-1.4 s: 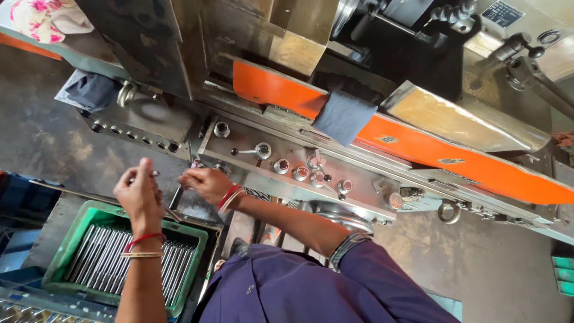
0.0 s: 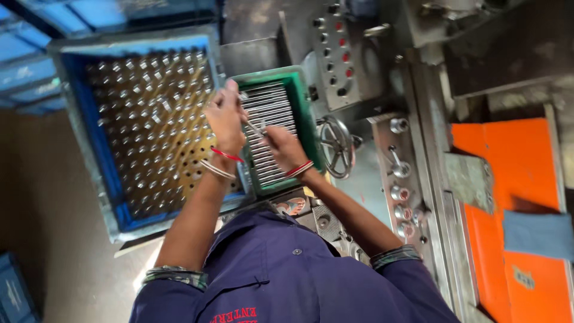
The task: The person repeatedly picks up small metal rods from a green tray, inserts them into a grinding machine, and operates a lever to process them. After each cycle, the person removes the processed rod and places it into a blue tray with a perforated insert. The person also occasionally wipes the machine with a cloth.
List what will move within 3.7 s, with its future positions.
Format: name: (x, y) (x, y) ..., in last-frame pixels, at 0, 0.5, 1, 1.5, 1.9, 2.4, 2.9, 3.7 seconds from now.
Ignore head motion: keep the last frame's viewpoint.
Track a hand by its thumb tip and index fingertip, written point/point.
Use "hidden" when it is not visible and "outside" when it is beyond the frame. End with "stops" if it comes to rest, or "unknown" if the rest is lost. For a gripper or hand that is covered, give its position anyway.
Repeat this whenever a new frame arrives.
shiny steel rod: (256, 130) (228, 133) (198, 136) (251, 124) (279, 122) (292, 151) (300, 155) (210, 141)
shiny steel rod: hidden (257, 93) (264, 111) (270, 138) (297, 180) (323, 170) hidden hidden
left hand: (231, 81)/(236, 101) (187, 146)/(187, 149) (201, 130)/(190, 131) (242, 105)/(250, 117) (292, 113)/(293, 115) (309, 145)/(304, 158) (324, 153)/(315, 167) (203, 97)/(207, 99)
right hand: (265, 138)/(262, 131) (268, 94)/(260, 92) (259, 122)/(257, 111) (282, 154)/(292, 155) (284, 182)/(300, 180) (318, 180)/(318, 172) (313, 190)/(320, 204) (339, 261)/(341, 271)

